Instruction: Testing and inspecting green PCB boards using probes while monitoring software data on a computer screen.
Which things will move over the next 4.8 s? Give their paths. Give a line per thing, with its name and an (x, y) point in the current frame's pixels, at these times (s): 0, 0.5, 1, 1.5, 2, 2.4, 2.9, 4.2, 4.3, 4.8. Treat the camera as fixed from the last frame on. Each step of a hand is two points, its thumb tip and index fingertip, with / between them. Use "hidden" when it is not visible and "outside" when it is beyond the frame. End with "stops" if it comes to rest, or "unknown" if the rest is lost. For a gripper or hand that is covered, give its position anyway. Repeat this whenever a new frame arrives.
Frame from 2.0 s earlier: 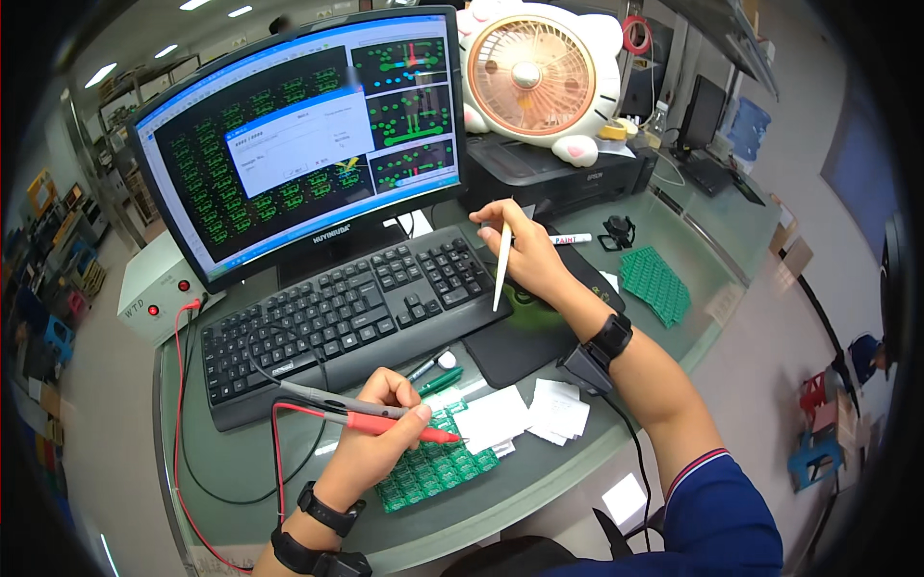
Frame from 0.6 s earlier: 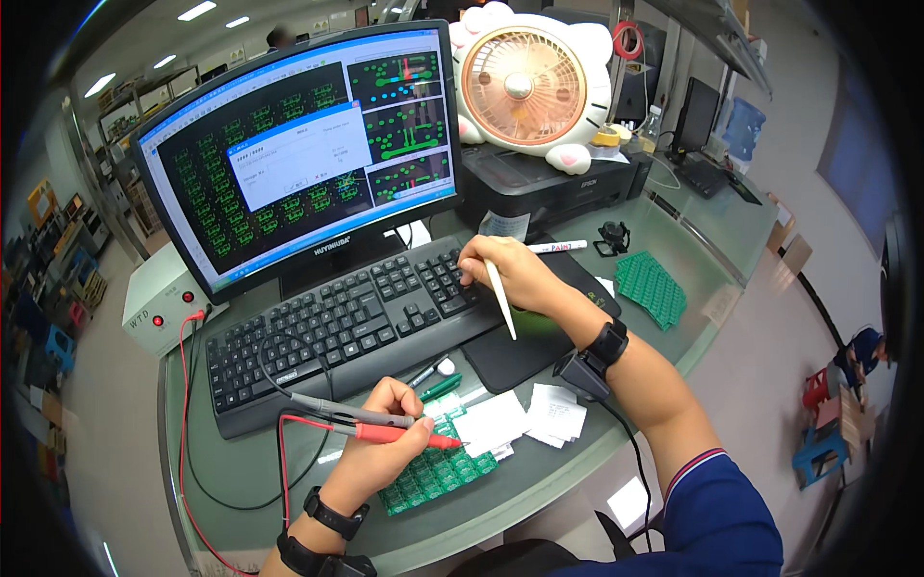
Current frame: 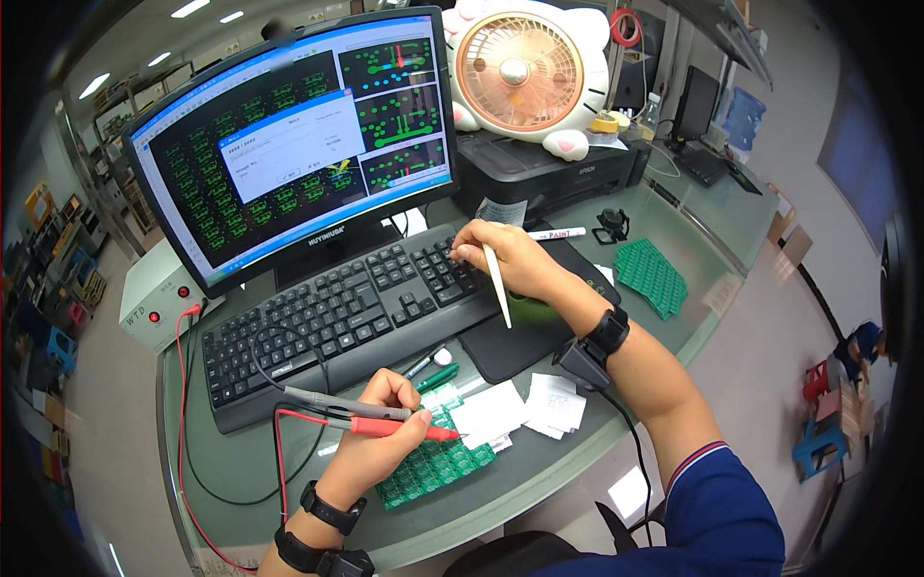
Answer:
red test probe: (394, 428) (396, 428) (396, 426) (397, 425) (399, 420) (328, 408) (286, 411) (278, 419) (288, 425) (338, 437)
grey test probe: (354, 405) (358, 406) (359, 404) (361, 402) (365, 397) (275, 380) (248, 395) (240, 403) (254, 403) (300, 409)
white-handled craft knife: (497, 283) (482, 289) (484, 276) (465, 292) (494, 264) (507, 314) (482, 479) (479, 439) (482, 439) (480, 423)
green PCB panel: (432, 463) (432, 463) (432, 463) (432, 463) (432, 463) (432, 463) (409, 455) (422, 448) (424, 448) (429, 449)
left hand: (429, 415)/(406, 405) (430, 415)/(408, 404) (432, 414)/(411, 406) (434, 413)/(413, 406) (436, 409)/(416, 403) (345, 376)/(367, 391) (288, 382)/(307, 386) (278, 384)/(321, 397) (288, 392)/(336, 411) (354, 412)/(381, 433)
right hand: (462, 248)/(462, 249) (449, 262)/(453, 261) (450, 245)/(455, 246) (430, 266)/(434, 262) (468, 241)/(478, 242) (467, 289)/(469, 280) (469, 495)/(415, 463) (465, 479)/(419, 426) (468, 478)/(421, 426) (416, 442)/(396, 406)

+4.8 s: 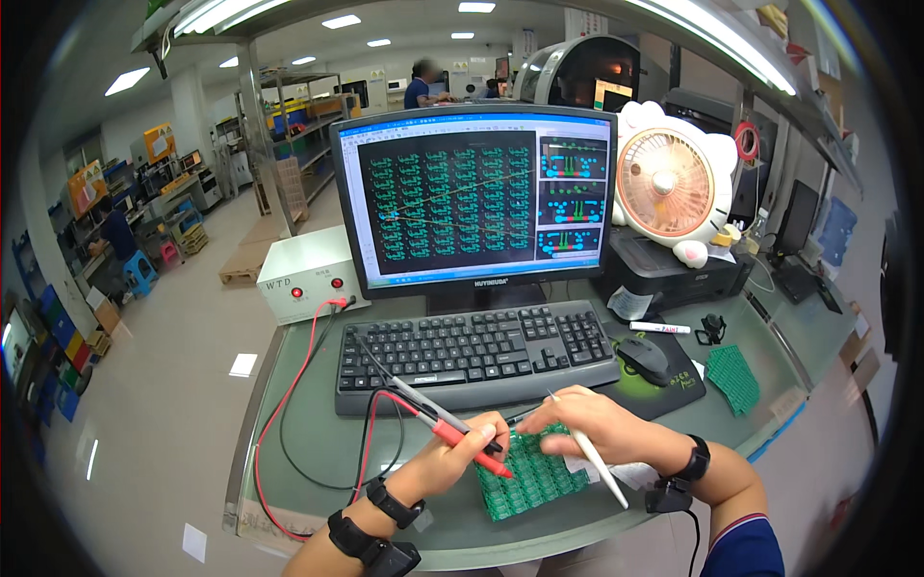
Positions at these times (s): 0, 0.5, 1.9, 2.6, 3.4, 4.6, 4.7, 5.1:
red test probe: (465, 444) (440, 441) (412, 451) (408, 447) (416, 450) (419, 463) stops
grey test probe: (440, 413) (417, 403) (548, 471) stops
white-handled craft knife: (592, 454) (498, 421) (573, 477) stops
green PCB panel: (530, 476) (500, 477) stops
left hand: (491, 426)/(500, 451) (464, 418)/(477, 435) (439, 419)/(449, 480) (455, 469)/(434, 449) (462, 472)/(438, 455) (460, 491)/(441, 467) stops
right hand: (538, 460)/(529, 429) (439, 422)/(445, 417) (519, 494)/(528, 477) stops

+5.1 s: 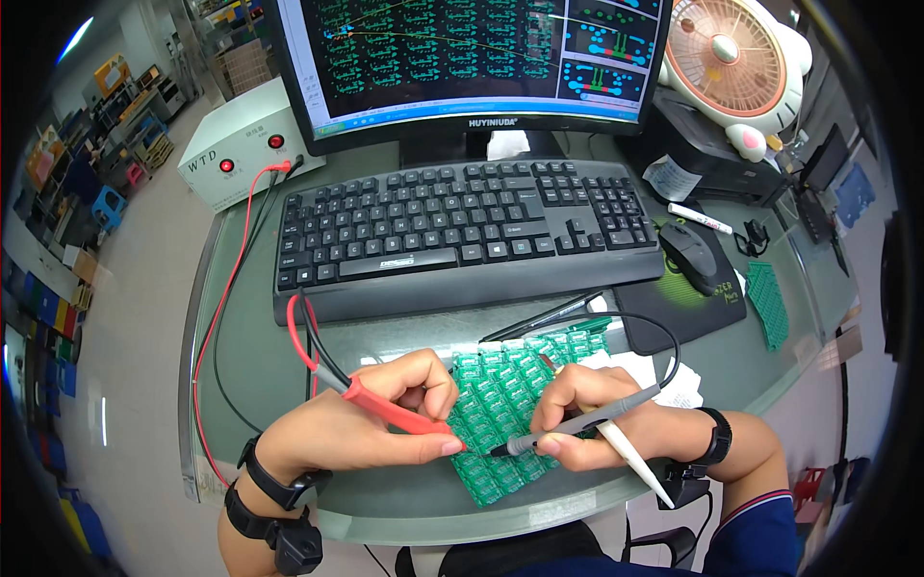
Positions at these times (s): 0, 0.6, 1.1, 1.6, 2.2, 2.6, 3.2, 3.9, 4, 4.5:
red test probe: (393, 413) (393, 416) (396, 413) (404, 406) (401, 390) (402, 390) (403, 391) (345, 372) (346, 338) (360, 331)
grey test probe: (580, 421) (584, 423) (584, 422) (472, 357) (430, 330) (433, 330) (432, 330) (307, 314) (327, 306) (348, 302)
white-handled craft knife: (614, 436) (616, 435) (618, 436) (590, 432) (586, 492) (572, 501) (568, 503) (632, 288) (622, 346) (553, 428)
left hand: (456, 453)/(426, 414) (456, 454)/(421, 419) (457, 454)/(428, 417) (471, 449)/(475, 395) (459, 440)/(457, 404) (462, 442)/(456, 407) (461, 440)/(455, 406) (354, 330)/(410, 333) (377, 323)/(427, 301) (379, 312)/(414, 291)
right hand: (538, 453)/(553, 425) (541, 456)/(554, 424) (540, 452)/(553, 423) (494, 407)/(484, 381) (511, 491)/(497, 480) (507, 492)/(497, 483) (507, 488)/(501, 479) (602, 266)/(600, 258) (566, 368)/(564, 322) (532, 473)/(501, 405)

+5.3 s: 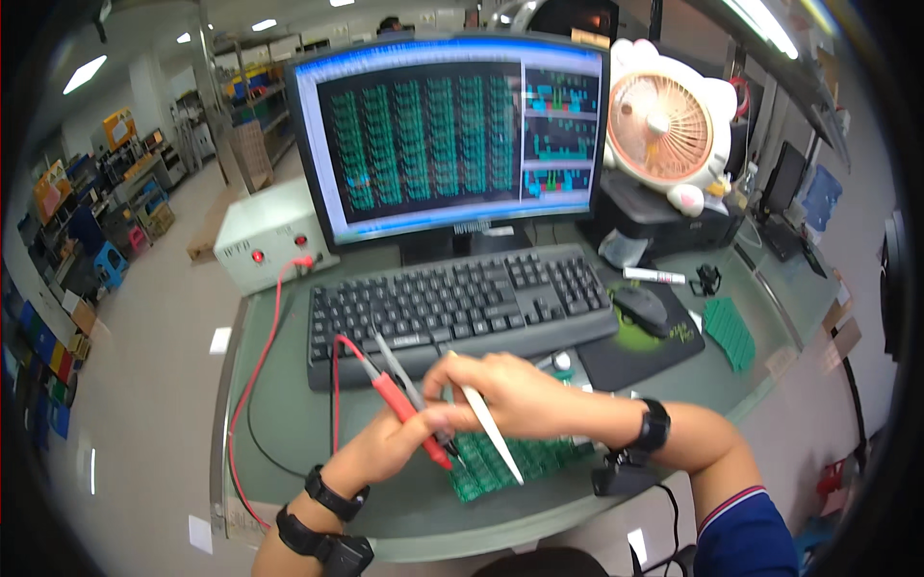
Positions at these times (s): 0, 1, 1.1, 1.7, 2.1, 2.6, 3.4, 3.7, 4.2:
red test probe: (409, 415) (406, 420) (405, 425) (407, 443) (406, 443) (409, 443) (404, 426) (409, 432) (410, 442)
grey test probe: (409, 389) (542, 430) (541, 430) (542, 435) (543, 436) (546, 438) (538, 397) (540, 433) hidden
white-handled craft knife: (488, 423) (561, 439) (560, 441) (560, 443) (560, 443) (562, 445) (560, 419) (557, 445) hidden
left hand: (433, 412)/(444, 428) (454, 438)/(443, 446) (455, 449)/(442, 443) (454, 468)/(440, 449) (456, 468)/(441, 451) (456, 469)/(442, 452) (454, 450)/(456, 433) (457, 452)/(441, 442) (455, 467)/(442, 450)
right hand: (430, 423)/(438, 397) (507, 462)/(521, 439) (505, 466)/(520, 444) (505, 470)/(520, 446) (504, 470)/(520, 446) (510, 474)/(524, 444) (493, 429)/(516, 414) (501, 457)/(520, 443) unknown

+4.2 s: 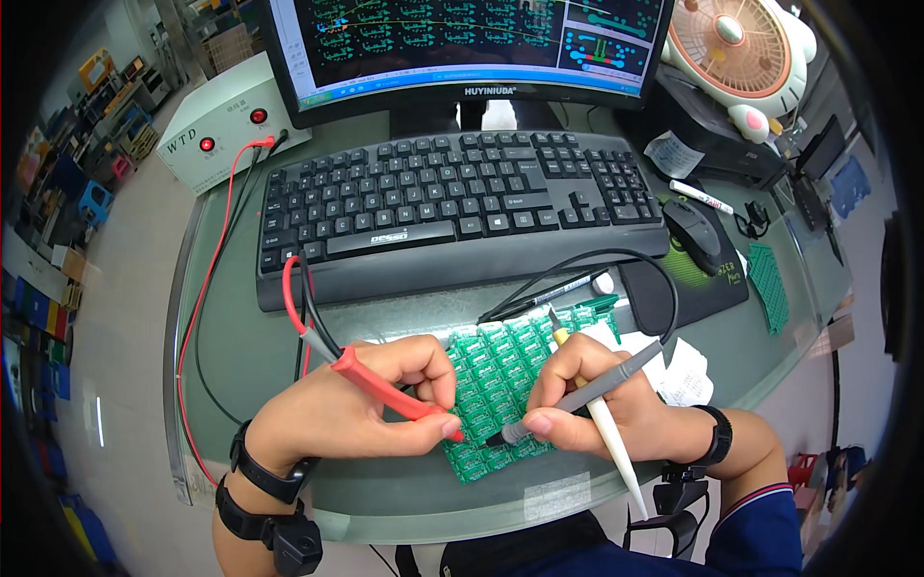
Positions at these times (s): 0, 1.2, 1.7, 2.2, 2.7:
left hand: (452, 434)/(435, 406) (451, 439)/(434, 411) (455, 437)/(434, 412) (456, 443)/(437, 412) (457, 439)/(461, 388)

